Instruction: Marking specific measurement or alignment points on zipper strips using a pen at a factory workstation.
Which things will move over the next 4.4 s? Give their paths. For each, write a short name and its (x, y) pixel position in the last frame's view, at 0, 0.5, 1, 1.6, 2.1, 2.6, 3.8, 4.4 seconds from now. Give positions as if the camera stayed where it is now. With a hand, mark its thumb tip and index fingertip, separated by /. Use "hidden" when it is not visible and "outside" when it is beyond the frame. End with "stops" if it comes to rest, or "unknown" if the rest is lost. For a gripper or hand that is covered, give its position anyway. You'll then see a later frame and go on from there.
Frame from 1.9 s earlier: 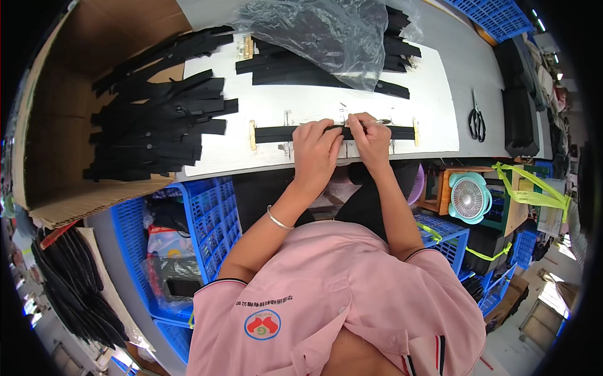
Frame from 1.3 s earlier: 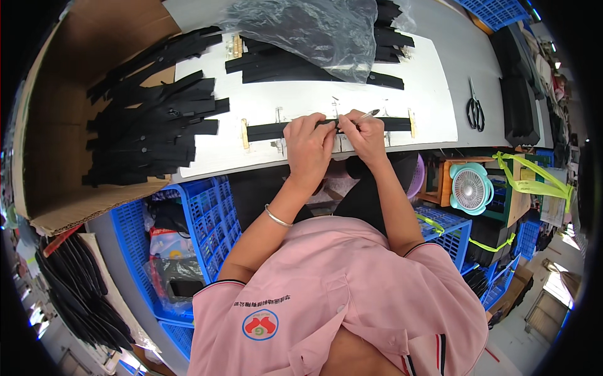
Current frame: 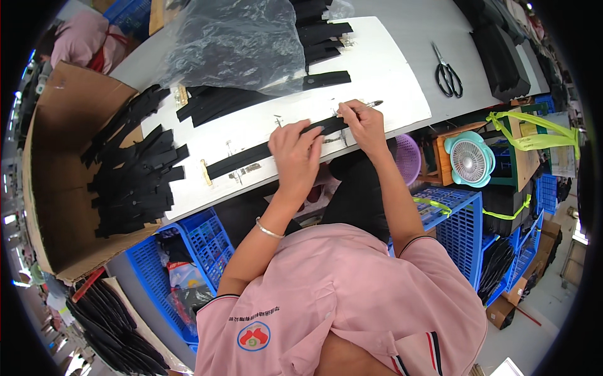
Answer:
clear ballpoint pen: (363, 107) (362, 111) (368, 111) (380, 115) (373, 114) (369, 113) (374, 154) (372, 150)
black zipper strip: (290, 141) (288, 141) (284, 141) (280, 103) stops
black zipper strip: hidden hidden hidden hidden (143, 175) (139, 183) (284, 141) (283, 142)
left hand: (319, 139)/(318, 131) (328, 133)/(327, 124) (318, 142)/(325, 122) (278, 122)/(283, 106) (160, 153)/(158, 154) (163, 165)/(157, 160) (269, 168)/(261, 150) (251, 178)/(233, 161)
right hand: (340, 107)/(338, 110) (339, 112)/(340, 117) (349, 114)/(348, 122) (358, 105)/(352, 101) (353, 103)/(347, 98) (348, 106)/(344, 103) (362, 136)/(361, 121) (360, 127)/(357, 112)

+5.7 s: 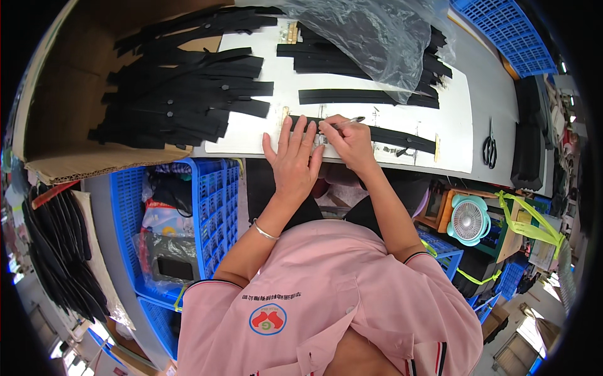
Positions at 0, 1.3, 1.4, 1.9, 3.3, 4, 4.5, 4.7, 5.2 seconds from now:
clear ballpoint pen: (344, 123) (395, 131) (397, 131) (399, 133) (422, 137) (443, 149) (441, 145) (440, 145) (387, 175)
black zipper strip: (367, 133) (365, 133) (365, 133) (365, 133) (359, 131) (369, 91) (371, 100) stops
black zipper strip: hidden hidden hidden hidden hidden (195, 89) (187, 90) (205, 93) (329, 120)
left hand: (319, 148)/(312, 127) (362, 158)/(363, 134) (361, 158)/(361, 135) (358, 158)/(359, 136) (401, 144)/(401, 139) (385, 106)/(382, 91) (248, 95)/(247, 84) (268, 100)/(267, 93) (374, 146)/(380, 125)
right hand: (323, 126)/(323, 128) (376, 123)/(375, 125) (377, 125)/(375, 127) (379, 133)/(374, 137) (410, 135)/(409, 140) (429, 138)/(422, 138) (426, 134)/(420, 135) (426, 134)/(420, 135) (381, 156)/(388, 137)

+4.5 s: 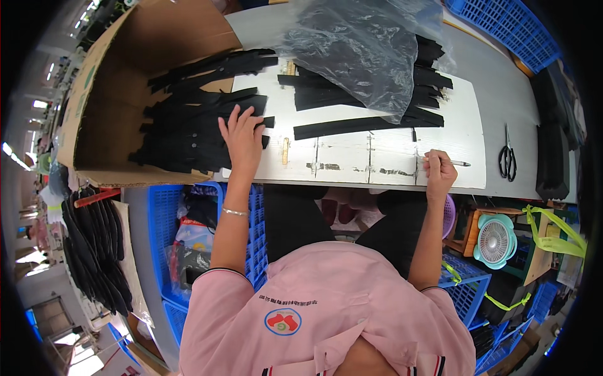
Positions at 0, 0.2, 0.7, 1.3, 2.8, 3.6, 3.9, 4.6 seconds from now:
clear ballpoint pen: (448, 162) (448, 162) (389, 196) (433, 196) (341, 149) (398, 153) (396, 152) (392, 156)
black zipper strip: (207, 125) (220, 129) (320, 147) (364, 155) hidden (364, 158) stops
left hand: (260, 128)/(258, 119) (276, 132)/(274, 126) (376, 168)/(379, 148) (323, 178)/(311, 152) unknown
right hand: (432, 152)/(426, 154) (432, 152)/(427, 154) (385, 178)/(387, 159) (432, 176)/(438, 162) (322, 153)/(323, 155) (378, 148)/(378, 150) (376, 148)/(377, 148) (373, 153)/(375, 157)

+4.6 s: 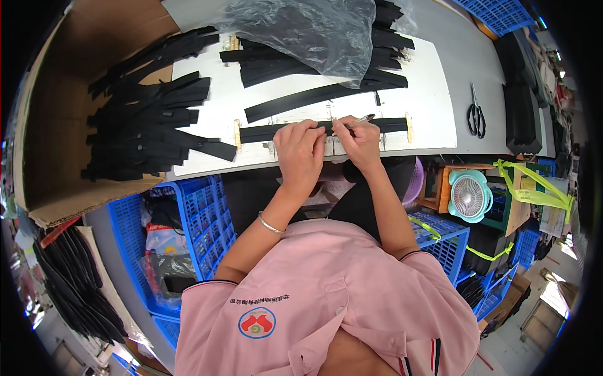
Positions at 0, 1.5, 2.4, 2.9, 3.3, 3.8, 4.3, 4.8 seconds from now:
clear ballpoint pen: (355, 122) (380, 163) (392, 122) (392, 120) (417, 127) (414, 125) (414, 122) (371, 162)
black zipper strip: (324, 128) (329, 130) (324, 129) (319, 129) (322, 102) (326, 89) stops
black zipper strip: (162, 136) (162, 136) (162, 136) (162, 136) (162, 136) (162, 136) (177, 129) (314, 136)
left hand: (322, 137)/(321, 131) (367, 133)/(368, 124) (370, 131)/(371, 125) (366, 133)/(368, 123) (356, 120)/(356, 97) (229, 165)/(240, 144) (239, 125)/(237, 118) (361, 128)/(362, 116)
right hand: (335, 122)/(336, 126) (381, 141)/(393, 129) (379, 116)/(380, 119) (377, 122)/(378, 125) (397, 120)/(391, 122) (396, 119)/(391, 121) (393, 114)/(389, 112) (367, 141)/(378, 125)

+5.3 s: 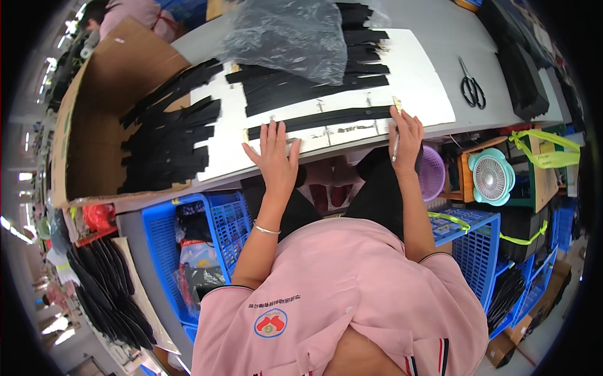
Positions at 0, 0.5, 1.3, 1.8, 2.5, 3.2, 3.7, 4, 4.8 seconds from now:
clear ballpoint pen: (396, 145) (399, 138) (297, 118) (299, 122) (349, 106) (342, 110) (341, 115) (349, 112) (388, 103)
right hand: (391, 125)/(393, 109) (393, 120)/(395, 107) (279, 123)/(282, 124) (283, 131)/(287, 132) (328, 109)/(326, 112) (324, 112)/(328, 114) (325, 121)/(328, 124) (331, 119)/(335, 125) (371, 103)/(370, 107)

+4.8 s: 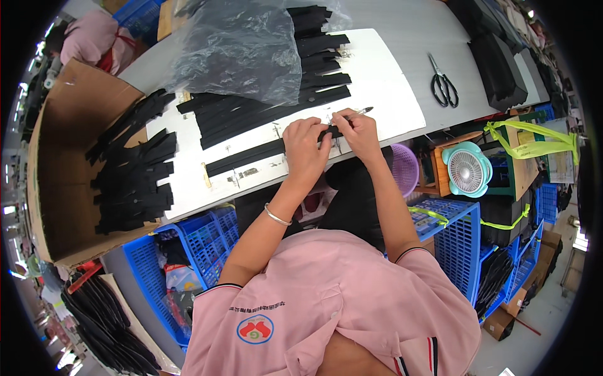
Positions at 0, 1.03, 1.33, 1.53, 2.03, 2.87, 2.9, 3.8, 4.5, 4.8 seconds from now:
clear ballpoint pen: (353, 115) (365, 121) (320, 191) (328, 276) (368, 293) (321, 182) (321, 182) (354, 157) (259, 149) (257, 148)
black zipper strip: (286, 144) (284, 147) (280, 136) (268, 119) (274, 124) stops
black zipper strip: hidden hidden hidden hidden (137, 165) (253, 150) (255, 150) (277, 150) stops
left hand: (329, 136)/(326, 128) (326, 144)/(321, 131) (304, 149)/(293, 126) (286, 126)/(276, 109) (161, 156)/(158, 145) (308, 156)/(302, 135) (309, 156)/(302, 134) (253, 181)/(229, 163) stops
right hand: (334, 116)/(334, 120) (344, 123)/(340, 125) (305, 206)/(295, 194) (314, 345)/(257, 372) (313, 342)/(261, 372) (309, 167)/(313, 150) (311, 167)/(315, 149) (338, 139)/(334, 126) (240, 152)/(244, 149) (240, 152)/(243, 150)

